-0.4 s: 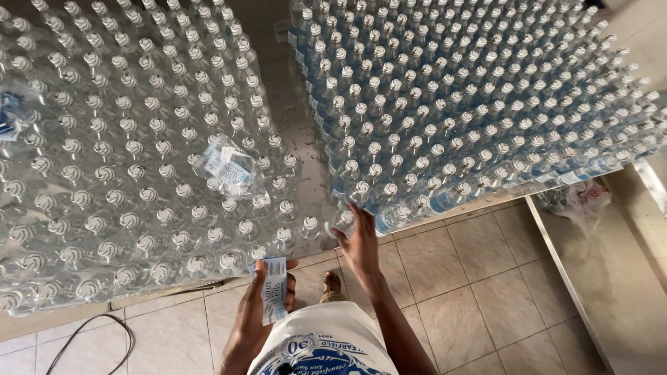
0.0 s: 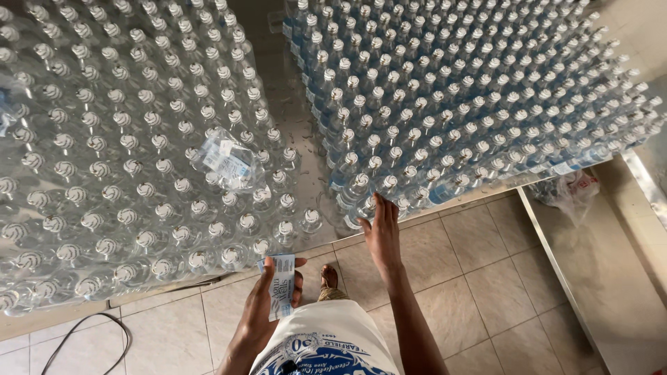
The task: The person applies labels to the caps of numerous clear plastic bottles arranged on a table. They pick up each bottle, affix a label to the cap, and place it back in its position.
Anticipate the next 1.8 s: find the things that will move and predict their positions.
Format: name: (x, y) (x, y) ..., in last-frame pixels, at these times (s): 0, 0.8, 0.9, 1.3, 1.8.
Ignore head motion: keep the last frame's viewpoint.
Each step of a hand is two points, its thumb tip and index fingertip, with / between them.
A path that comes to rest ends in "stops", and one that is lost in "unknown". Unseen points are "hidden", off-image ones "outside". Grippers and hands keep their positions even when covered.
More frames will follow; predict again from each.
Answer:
stack of blue and white labels: (281, 286) (271, 290) (275, 290) (296, 296) (300, 278)
left hand: (266, 261)/(305, 262) (254, 267)/(294, 262) (259, 265)/(300, 262) (290, 271)/(317, 299) (287, 260)/(319, 272)
right hand: (356, 220)/(375, 194) (307, 223)/(332, 190) (310, 224)/(339, 191) (302, 279)/(297, 263) (321, 256)/(315, 242)

